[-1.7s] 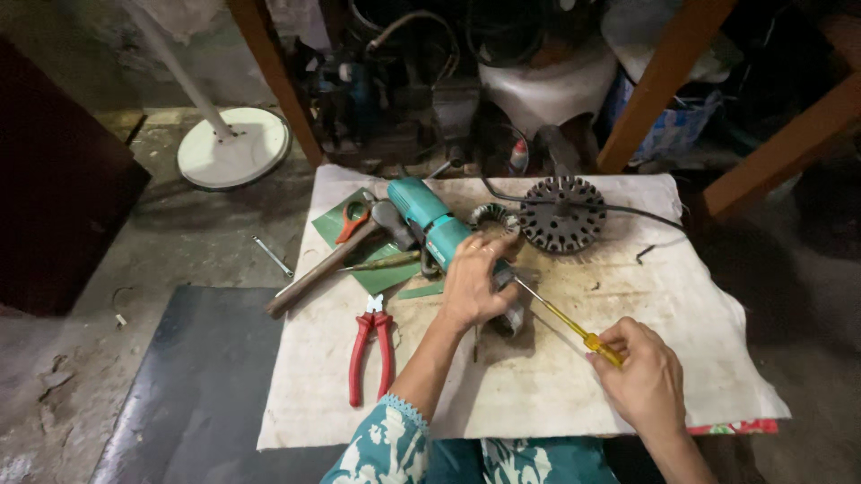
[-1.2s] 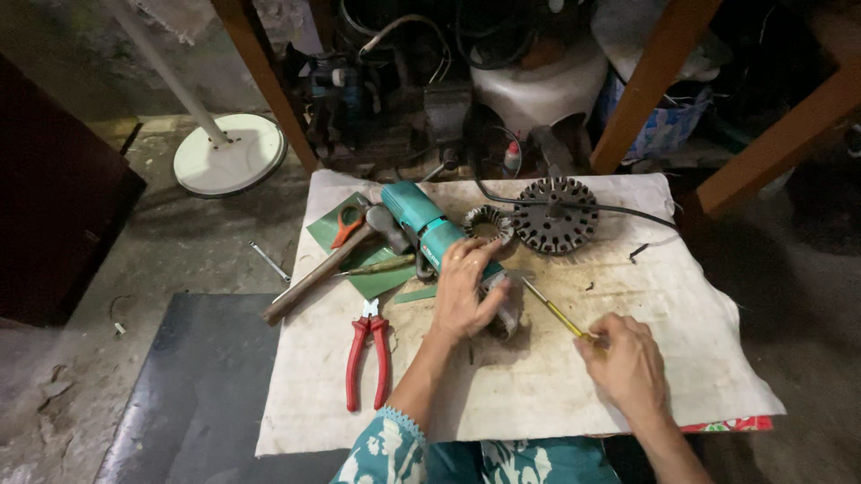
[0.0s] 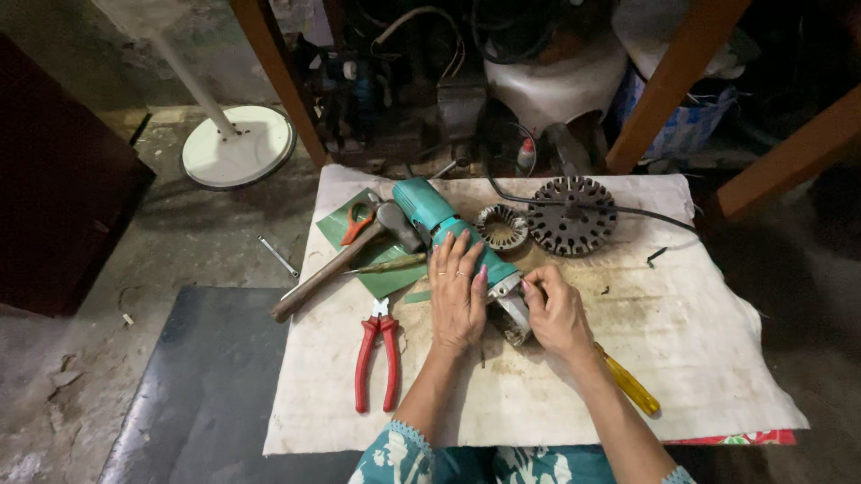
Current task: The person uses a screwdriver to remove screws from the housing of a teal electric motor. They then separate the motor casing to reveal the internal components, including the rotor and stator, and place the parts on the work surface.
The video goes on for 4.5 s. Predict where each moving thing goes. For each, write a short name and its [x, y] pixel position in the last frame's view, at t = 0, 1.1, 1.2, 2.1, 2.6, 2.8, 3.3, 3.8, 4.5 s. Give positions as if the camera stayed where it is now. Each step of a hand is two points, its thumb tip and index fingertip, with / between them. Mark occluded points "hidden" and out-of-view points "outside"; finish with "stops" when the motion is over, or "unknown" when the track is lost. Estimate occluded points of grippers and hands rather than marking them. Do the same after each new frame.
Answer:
teal angle grinder motor: [461, 249] [462, 252] [463, 251] [463, 249] [459, 250] [459, 253] [462, 252] [460, 261] [455, 265]
small dark screw: [521, 280] hidden hidden [616, 279] stops
left hand: [482, 271]/[480, 243] [479, 270]/[477, 243] [479, 269]/[477, 243] [468, 261]/[438, 235] [484, 258]/[427, 252] [495, 250]/[435, 257] [460, 261]/[468, 253] [443, 262]/[482, 254] [422, 261]/[461, 245]
right hand: [527, 282]/[532, 280] [616, 283]/[624, 285] [618, 283]/[625, 284] [497, 327]/[524, 299] [497, 335]/[523, 309] [495, 349]/[524, 311] [482, 362]/[511, 318] [482, 348]/[522, 299] [477, 360]/[513, 317]

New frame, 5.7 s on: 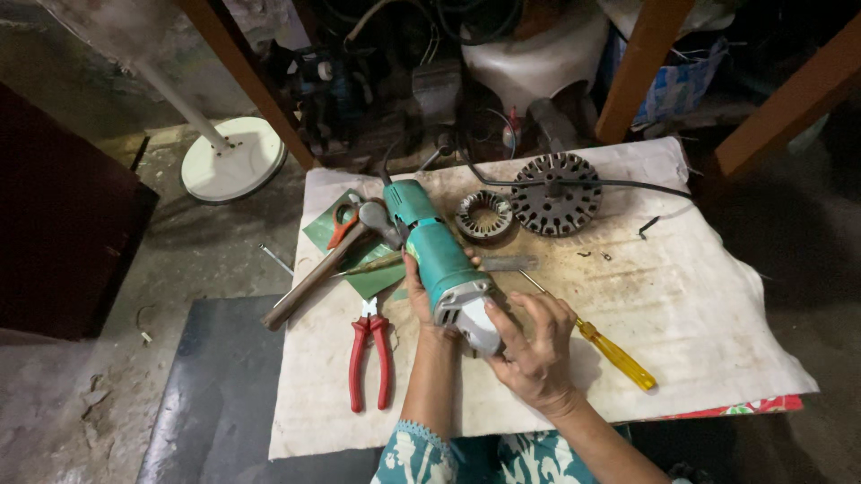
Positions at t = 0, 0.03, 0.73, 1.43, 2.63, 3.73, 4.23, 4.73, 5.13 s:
teal angle grinder motor: [437, 257] [437, 257] [437, 248] [436, 252] [432, 234] [441, 241] stops
yellow-handled screwdriver: [585, 328] [585, 328] [585, 328] [585, 328] [576, 329] [553, 343] [544, 350] stops
left hand: [401, 258]/[455, 243] [402, 257]/[456, 243] [416, 250]/[455, 242] [422, 258]/[452, 247] [424, 247]/[437, 232] [432, 245]/[464, 234] [435, 245]/[472, 239] stops
right hand: [489, 346]/[488, 306] [490, 346]/[489, 305] [590, 321]/[570, 258] [605, 319]/[607, 298] [599, 350]/[601, 326] [594, 375]/[589, 362] [588, 371]/[569, 371] stops

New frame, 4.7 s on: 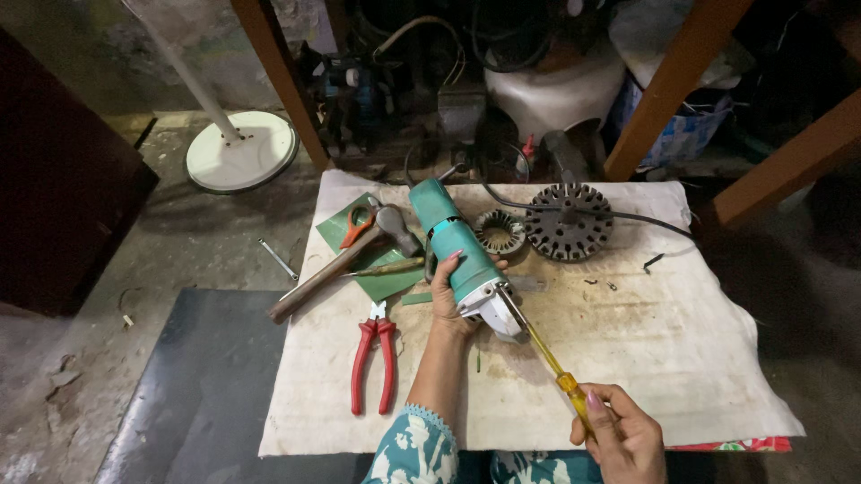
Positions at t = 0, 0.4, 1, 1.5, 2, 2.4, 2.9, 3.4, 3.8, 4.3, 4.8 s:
yellow-handled screwdriver: [557, 368] [557, 368] [554, 375] [551, 370] [555, 362] [555, 363] [564, 360] [556, 365] [561, 360] stops
right hand: [592, 396]/[576, 395] [591, 396]/[574, 393] [587, 398]/[568, 390] [571, 394]/[558, 376] [571, 395]/[565, 370] [571, 389]/[560, 360] [606, 397]/[575, 373] [589, 391]/[568, 380] [589, 391]/[576, 378] [589, 392]/[580, 358] [589, 402]/[587, 378]

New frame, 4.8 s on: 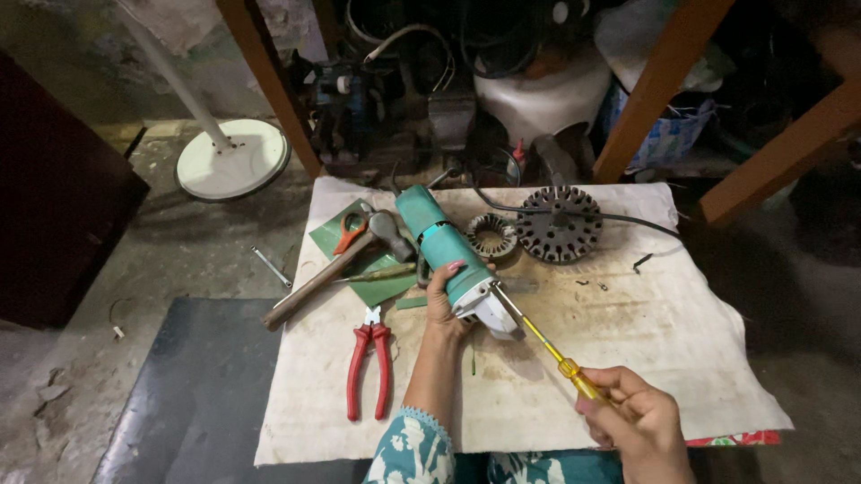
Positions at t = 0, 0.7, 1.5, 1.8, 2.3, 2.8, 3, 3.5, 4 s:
right hand: [583, 404]/[581, 380] [589, 389]/[577, 376] [606, 386]/[585, 370] [603, 386]/[583, 372] [602, 390]/[580, 375] [604, 385]/[579, 373] [591, 390]/[579, 380] [577, 392]/[577, 368] [589, 386]/[569, 372]

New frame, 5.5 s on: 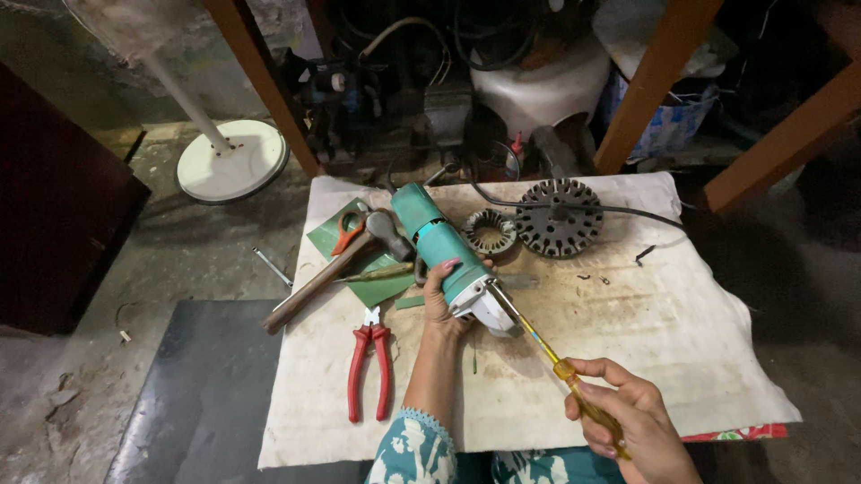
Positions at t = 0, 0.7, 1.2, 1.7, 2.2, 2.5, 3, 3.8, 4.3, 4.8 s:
yellow-handled screwdriver: [556, 360] [562, 354] [562, 351] [559, 355] [564, 344] [561, 356] stops
right hand: [587, 387]/[565, 369] [584, 383]/[573, 363] [584, 390]/[574, 353] [586, 379]/[568, 358] [579, 380]/[573, 344] [588, 383]/[569, 361] [584, 386]/[582, 385] [586, 380]/[581, 377] [587, 382]/[591, 370] [600, 372]/[585, 374]

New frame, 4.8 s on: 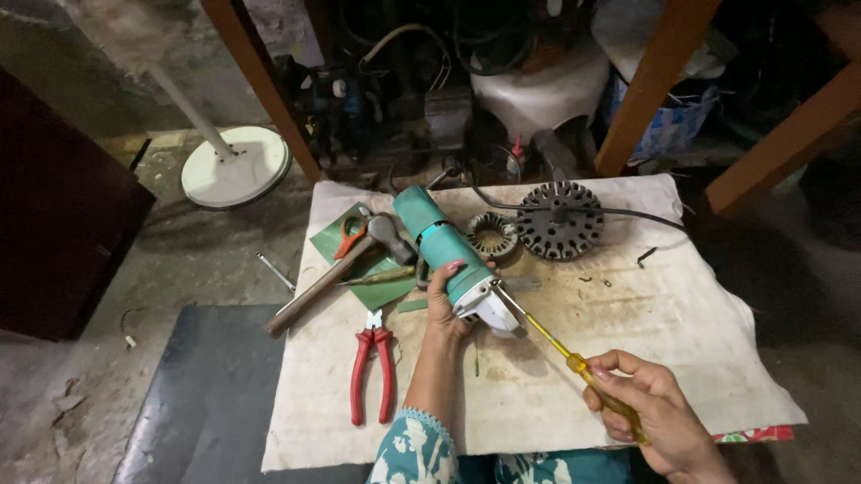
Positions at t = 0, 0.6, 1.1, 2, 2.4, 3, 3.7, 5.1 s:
right hand: [603, 372]/[588, 375] [605, 373]/[591, 371] [603, 377]/[588, 378] [598, 383]/[578, 365] [582, 387]/[576, 358] [619, 386]/[597, 359] [593, 380]/[596, 391] [579, 389]/[586, 370]

